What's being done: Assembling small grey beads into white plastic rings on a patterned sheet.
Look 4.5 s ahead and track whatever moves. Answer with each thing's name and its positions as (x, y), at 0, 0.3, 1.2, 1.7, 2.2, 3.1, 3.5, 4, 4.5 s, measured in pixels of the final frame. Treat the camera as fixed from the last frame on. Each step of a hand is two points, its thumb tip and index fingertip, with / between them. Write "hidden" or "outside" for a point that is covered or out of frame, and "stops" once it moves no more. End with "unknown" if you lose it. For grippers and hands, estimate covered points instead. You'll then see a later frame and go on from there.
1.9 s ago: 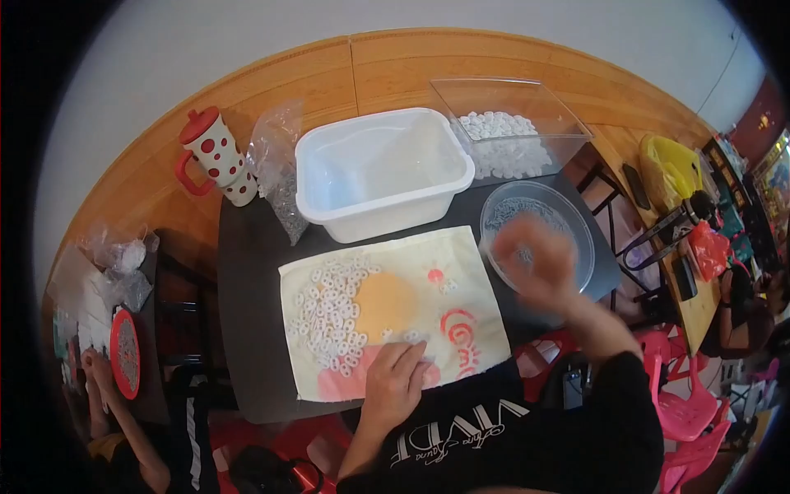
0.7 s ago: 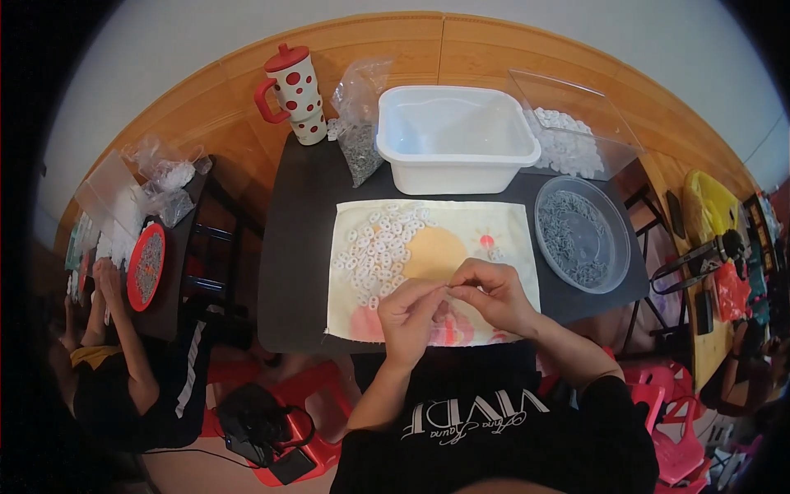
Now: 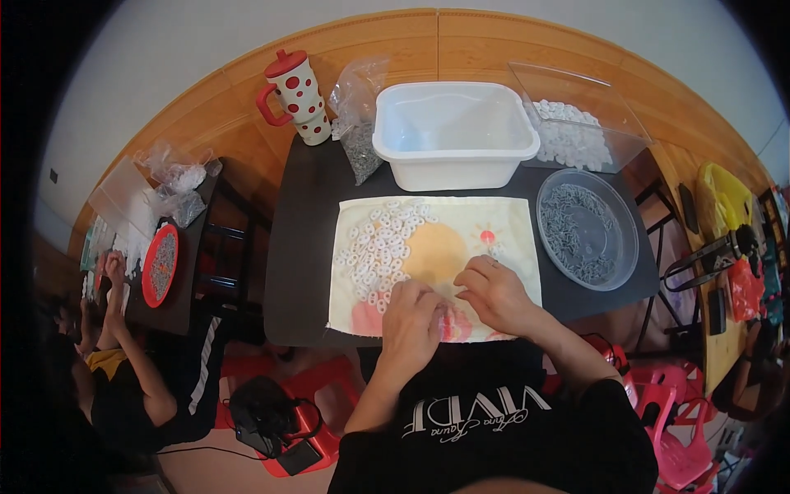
white plastic ring: hidden hidden (458, 281) (456, 285) (455, 289) (457, 290) (460, 291) (464, 283) (481, 277)
small grey metal piece: hidden hidden hidden hidden (569, 249) (531, 257) (471, 280) (498, 278) (495, 275)
left hand: (436, 309)/(440, 300) (442, 300)/(448, 289) (452, 284)/(460, 272) (451, 291)/(455, 273) (451, 295)/(454, 278) (454, 296)/(454, 280) (455, 297)/(458, 280) (459, 291)/(468, 272) (478, 284)/(479, 274)
right hand: (465, 296)/(461, 286) (482, 289)/(478, 277) (581, 247)/(578, 241) (583, 253)/(577, 247) (577, 253)/(576, 247) (538, 266)/(535, 261) (478, 289)/(474, 284) (502, 284)/(503, 278) (504, 284)/(500, 278)

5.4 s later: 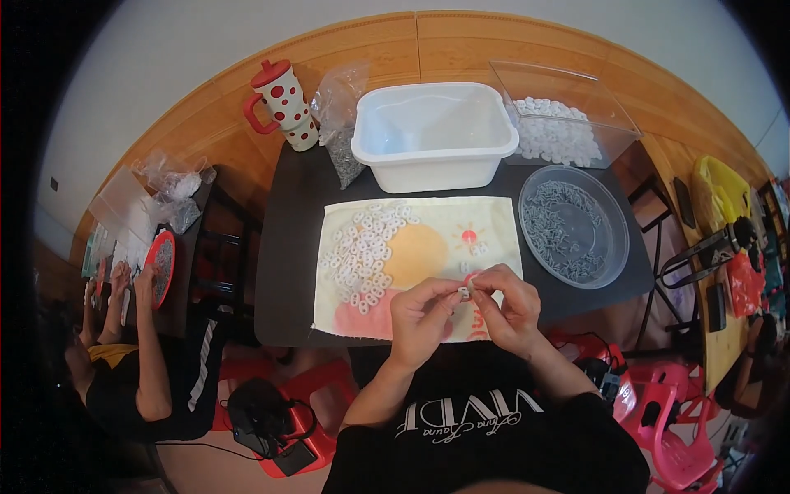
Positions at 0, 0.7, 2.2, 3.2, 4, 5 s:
white plastic ring: (463, 293) (442, 287) (426, 289) (428, 290) (443, 294) (447, 297)
left hand: (456, 296)/(460, 286) (429, 293)/(431, 278) (420, 293)/(421, 276) (424, 295)/(425, 278) (438, 300)/(440, 284) (441, 303)/(444, 289)
right hand: (476, 290)/(475, 282) (474, 292)/(473, 274) (471, 299)/(460, 292) (468, 306)/(457, 298) (469, 296)/(461, 282) (463, 302)/(460, 290)

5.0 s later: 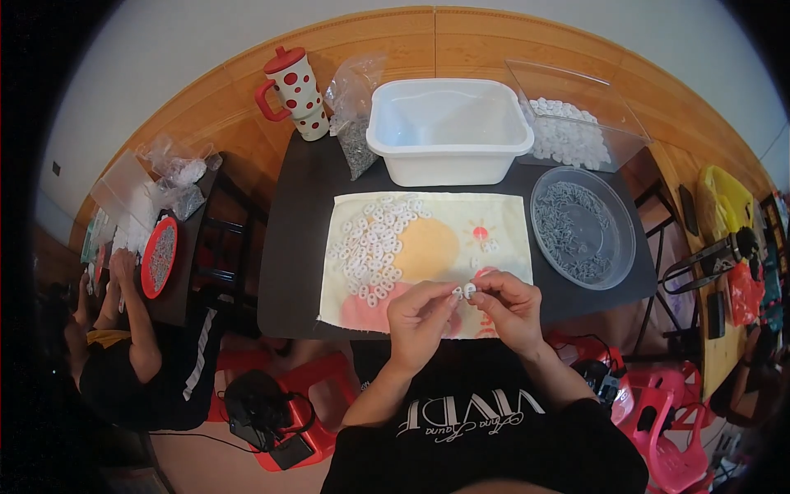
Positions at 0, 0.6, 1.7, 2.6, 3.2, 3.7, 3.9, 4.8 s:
left hand: (451, 298)/(455, 284) (455, 299)/(460, 282) (460, 301)/(469, 288) (468, 309)/(472, 289) (455, 309)/(465, 290) (449, 308)/(463, 287) (447, 308)/(462, 287) (454, 307)/(457, 290)

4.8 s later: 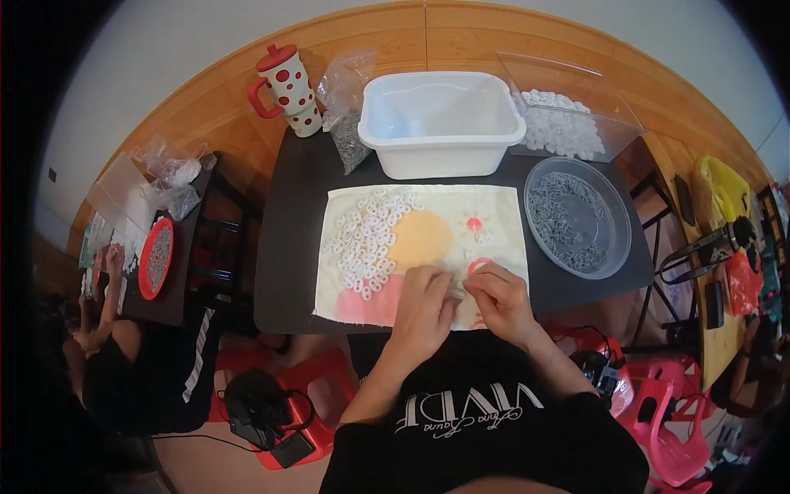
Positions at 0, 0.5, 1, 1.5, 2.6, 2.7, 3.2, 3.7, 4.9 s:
white plastic ring: hidden (465, 279) (464, 286) (432, 276) (454, 280) (454, 282) (457, 279) (458, 283) (457, 286)
white plastic ring: hidden (467, 279) (468, 286) hidden (491, 287) (485, 285) (462, 278) stops
left hand: (450, 298)/(452, 281) (459, 293)/(459, 281) (458, 293)/(462, 283) (426, 283)/(429, 279) (447, 282)/(452, 270) (448, 284)/(452, 269) (455, 294)/(457, 264) (452, 293)/(458, 272) (457, 297)/(458, 271)
right hand: (472, 288)/(469, 285) (472, 285)/(472, 275) (478, 289)/(474, 285) (478, 289)/(469, 279) (496, 291)/(492, 283) (498, 292)/(497, 284) (470, 279)/(468, 276) (467, 288)/(467, 284) (467, 289)/(469, 285)

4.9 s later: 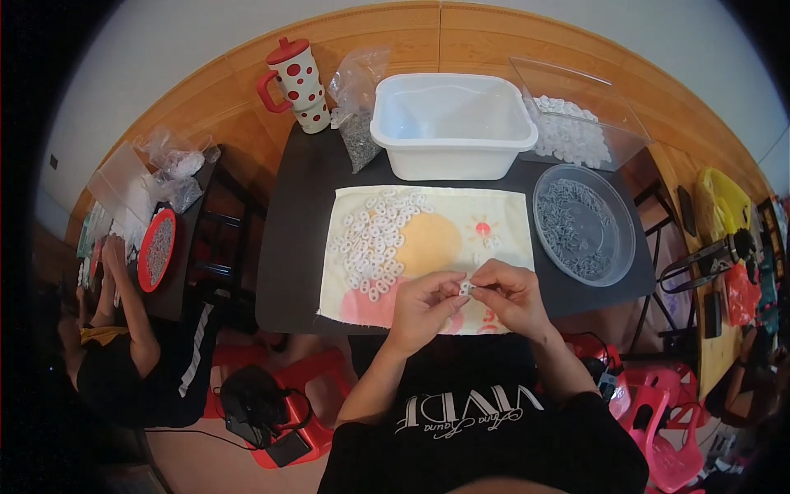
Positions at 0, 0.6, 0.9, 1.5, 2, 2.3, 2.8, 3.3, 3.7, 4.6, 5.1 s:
white plastic ring: hidden hidden hidden hidden hidden hidden (428, 214) (442, 248) (455, 281) stops
left hand: (463, 300)/(466, 274) (457, 297)/(461, 286) (449, 306)/(459, 296) (451, 312)/(459, 301) (456, 308)/(460, 289) (462, 308)/(465, 293) (464, 308)/(466, 294) (446, 279)/(452, 273) (445, 275)/(451, 271) (457, 286)/(462, 270) (453, 286)/(457, 271)
right hand: (474, 292)/(477, 288) (477, 297)/(472, 293) (478, 307)/(470, 301) (476, 322)/(468, 312) (587, 133)/(587, 129) (518, 173)/(518, 170) (436, 217)/(440, 213) (461, 292)/(460, 278) (590, 245)/(587, 238) (578, 243)/(574, 239) (590, 238)/(584, 233)

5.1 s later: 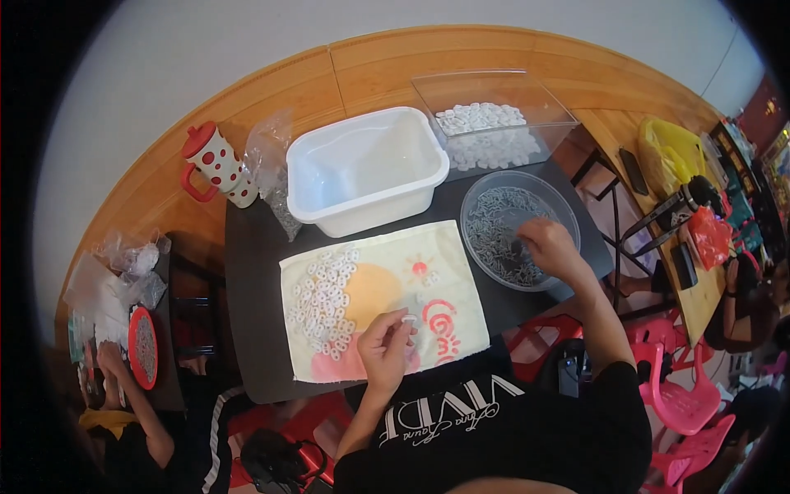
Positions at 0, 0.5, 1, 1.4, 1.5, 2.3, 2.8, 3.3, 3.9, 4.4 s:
white plastic ring: (409, 319) (407, 318) (407, 311) (396, 300) (396, 297) (401, 305) hidden hidden (410, 313) (410, 317)
small grey metal piece: hidden hidden (499, 203) (522, 204) (530, 207) (412, 302) (441, 288) (439, 295) (411, 307) (406, 312)
left hand: (407, 325)/(406, 311) (406, 322)/(404, 309) (405, 316)/(404, 303) (395, 305)/(394, 291) (392, 303)/(392, 289) (401, 311)/(398, 294) (401, 329)/(404, 313) (414, 310)/(418, 298) (402, 318)/(409, 304) (404, 321)/(408, 311)
right hand: (532, 240)/(525, 237) (531, 240)/(524, 235) (515, 212)/(506, 209) (529, 207)/(528, 204) (533, 209)/(533, 208) (420, 299)/(421, 296) (447, 284)/(445, 285) (444, 295)/(444, 295) (420, 305)/(419, 305) (416, 312)/(414, 310)

